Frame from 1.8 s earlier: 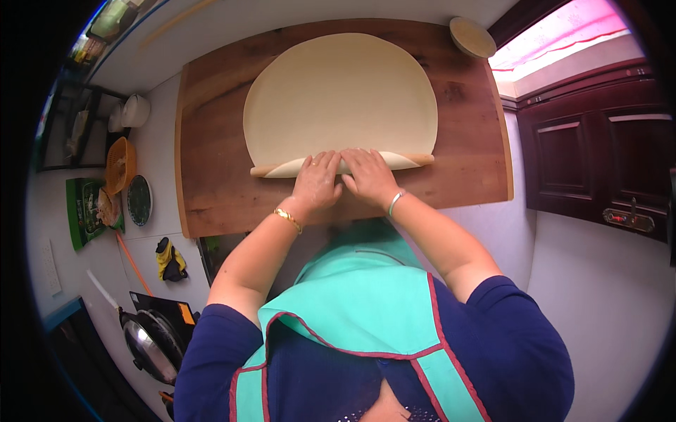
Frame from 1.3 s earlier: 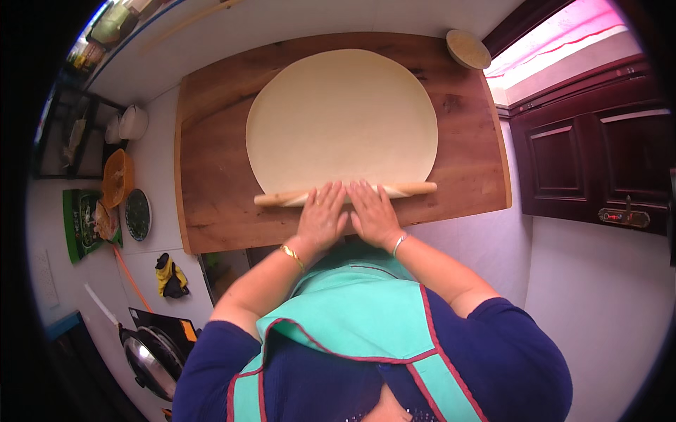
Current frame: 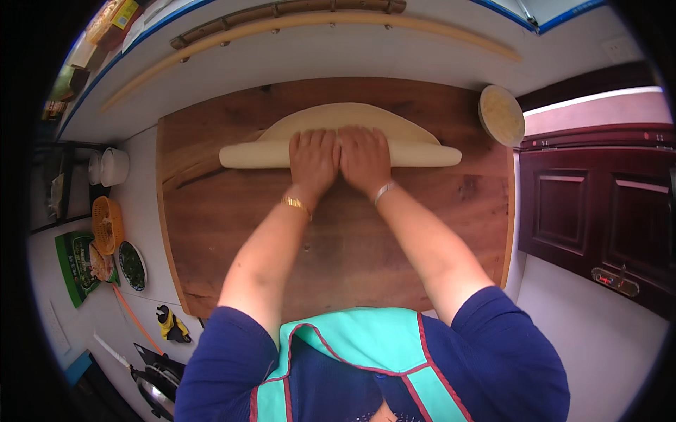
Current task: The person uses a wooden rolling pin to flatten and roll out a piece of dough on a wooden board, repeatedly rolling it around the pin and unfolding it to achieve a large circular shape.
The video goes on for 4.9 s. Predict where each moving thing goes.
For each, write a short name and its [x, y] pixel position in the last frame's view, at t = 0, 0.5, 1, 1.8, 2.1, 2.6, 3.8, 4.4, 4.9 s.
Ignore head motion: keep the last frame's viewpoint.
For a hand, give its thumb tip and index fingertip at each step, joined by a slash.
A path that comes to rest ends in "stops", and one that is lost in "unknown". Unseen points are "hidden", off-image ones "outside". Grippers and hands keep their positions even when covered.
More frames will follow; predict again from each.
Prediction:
large round dough sheet: [340, 135] [337, 104] [353, 279] [357, 176] [347, 151] [348, 102] [363, 229] [362, 144] [362, 111]
short thick wooden rolling pin: [340, 154] hidden hidden hidden hidden hidden [363, 229] hidden hidden
left hand: [333, 136]/[331, 128] [297, 95]/[288, 101] [322, 254]/[314, 254] [334, 170]/[332, 162] [288, 133]/[283, 126] [292, 94]/[286, 101] [346, 211]/[346, 201] [308, 145]/[304, 135] [315, 85]/[310, 90]
right hand: [342, 147]/[345, 136] [367, 92]/[375, 99] [385, 260]/[390, 257] [352, 175]/[354, 165] [392, 135]/[395, 123] [390, 92]/[398, 102] [350, 216]/[351, 203] [406, 145]/[405, 140] [401, 94]/[405, 104]

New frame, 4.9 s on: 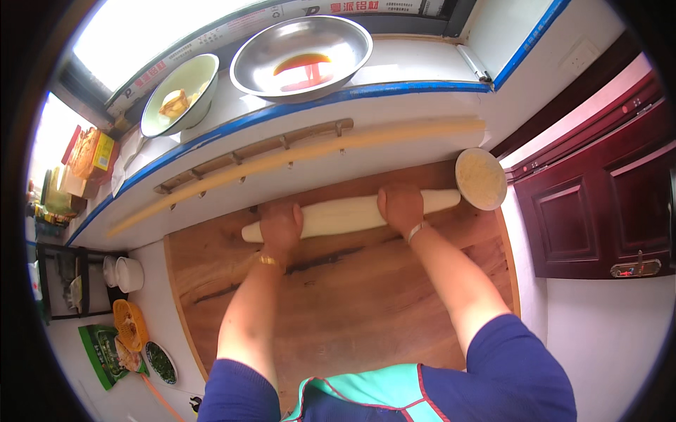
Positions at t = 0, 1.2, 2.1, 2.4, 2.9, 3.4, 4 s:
large round dough sheet: [345, 215] [375, 337] [387, 204] [394, 214] [379, 271] [352, 305] [346, 317]
short thick wooden rolling pin: hidden [378, 333] [386, 211] [392, 225] [347, 305] [319, 343] [294, 373]
left hand: [297, 199]/[294, 203] [340, 322]/[335, 311] [331, 188]/[324, 185] [331, 205]/[328, 201] [353, 261]/[351, 246] [327, 314]/[323, 302] [287, 375]/[275, 360]
right hand: [378, 190]/[384, 196] [407, 333]/[407, 325] [430, 213]/[441, 198] [433, 249]/[440, 224] [382, 336]/[381, 315] [363, 380]/[360, 368] [356, 388]/[344, 380]

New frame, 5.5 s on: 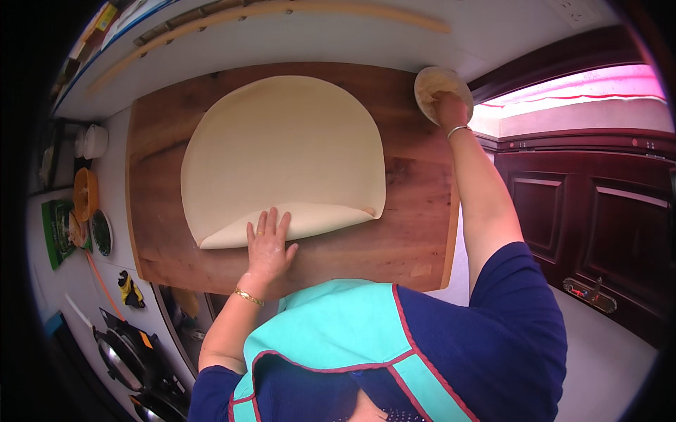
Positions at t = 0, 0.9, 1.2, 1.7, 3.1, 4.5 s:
large round dough sheet: [283, 158] [257, 181] [257, 180] [266, 165] [279, 176] [284, 121]
short thick wooden rolling pin: [290, 225] [282, 246] [276, 248] [281, 225] hidden hidden
left hand: [291, 244]/[285, 214] [298, 265]/[301, 246] [297, 268]/[300, 247] [295, 219]/[293, 193] [266, 168]/[260, 167] [258, 116]/[256, 112]
right hand: [432, 101]/[433, 98] [313, 130]/[318, 136] [256, 133]/[256, 133] [301, 239]/[297, 219] [287, 171]/[302, 162] [301, 121]/[309, 120]

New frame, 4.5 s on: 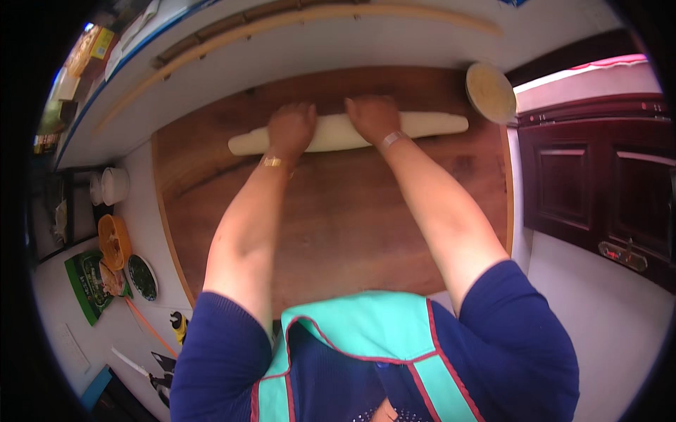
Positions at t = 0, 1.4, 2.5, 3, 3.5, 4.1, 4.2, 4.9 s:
large round dough sheet: [340, 132] [357, 205] [358, 166] [369, 229] [361, 189] [364, 113] [364, 124] [367, 115]
short thick wooden rolling pin: hidden hidden hidden [372, 260] hidden hidden hidden [380, 114]
left hand: [311, 130]/[306, 126] [319, 210]/[314, 194] [311, 165]/[307, 167] [349, 243]/[344, 233] [334, 187]/[333, 172] [314, 100]/[309, 86] [314, 105]/[310, 91] [311, 95]/[306, 86]
right hand: [358, 130]/[364, 128] [386, 216]/[390, 209] [401, 160]/[402, 164] [370, 251]/[375, 241] [375, 199]/[378, 186] [414, 114]/[423, 99] [414, 128]/[424, 110] [425, 104]/[435, 89]

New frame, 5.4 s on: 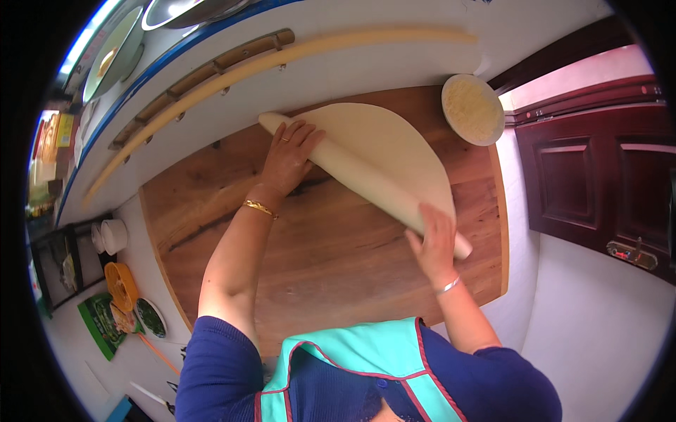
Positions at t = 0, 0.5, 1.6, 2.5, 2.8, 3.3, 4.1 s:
large round dough sheet: [375, 164] [341, 214] [322, 222] stops
short thick wooden rolling pin: [364, 181] [289, 275] [233, 226] [191, 121] [196, 103] [187, 94] [187, 94]
long thin wooden rolling pin: [259, 63] [259, 63] [259, 63] [204, 84] [196, 93] [224, 138] [322, 255]
left hand: [298, 170]/[310, 149] [325, 230]/[325, 204] [211, 229]/[227, 217] [175, 122]/[189, 107] [178, 101]/[200, 93] [192, 172]/[202, 155] [268, 246]/[276, 246]
right hand: [411, 229]/[418, 205] [332, 315]/[325, 295] [286, 253]/[254, 243] [177, 89]/[181, 92] [185, 88]/[185, 94] [244, 132]/[239, 137] [438, 256]/[430, 247]

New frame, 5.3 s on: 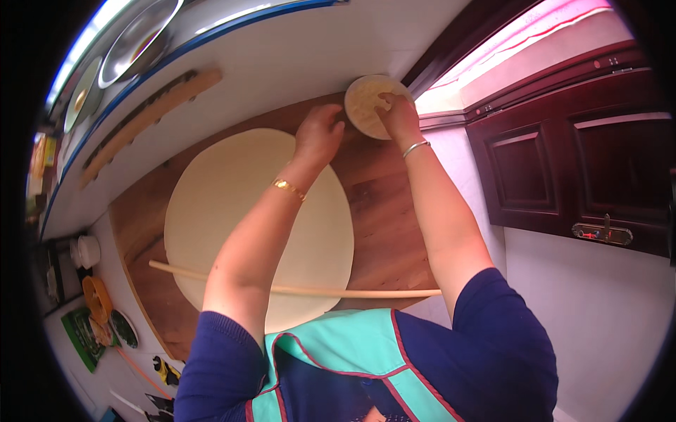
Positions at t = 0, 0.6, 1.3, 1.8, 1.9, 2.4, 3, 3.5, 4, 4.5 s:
large round dough sheet: [257, 227] [257, 227] [257, 227] [257, 227] [257, 227] [257, 227] [257, 219] [259, 192] [259, 213] [260, 226]
long thin wooden rolling pin: [296, 290] [296, 290] [235, 312] [205, 351] [205, 351] [226, 355] [256, 315] [270, 297] [268, 348] [270, 361]
left hand: [339, 127]/[334, 113] [358, 116]/[360, 110] [244, 300]/[240, 294] [215, 321]/[212, 313] [214, 319]/[210, 312] [220, 306]/[214, 300] [260, 297]/[267, 292] [254, 232]/[246, 210] [262, 309]/[257, 286] [266, 330]/[258, 310]
right hand: [377, 109]/[383, 95] [382, 114]/[380, 110] [263, 243]/[258, 238] [254, 185]/[252, 179] [288, 201]/[288, 195] [283, 263]/[279, 252] [315, 267]/[305, 262] [276, 241]/[271, 220] [266, 310]/[265, 286] [274, 328]/[269, 309]

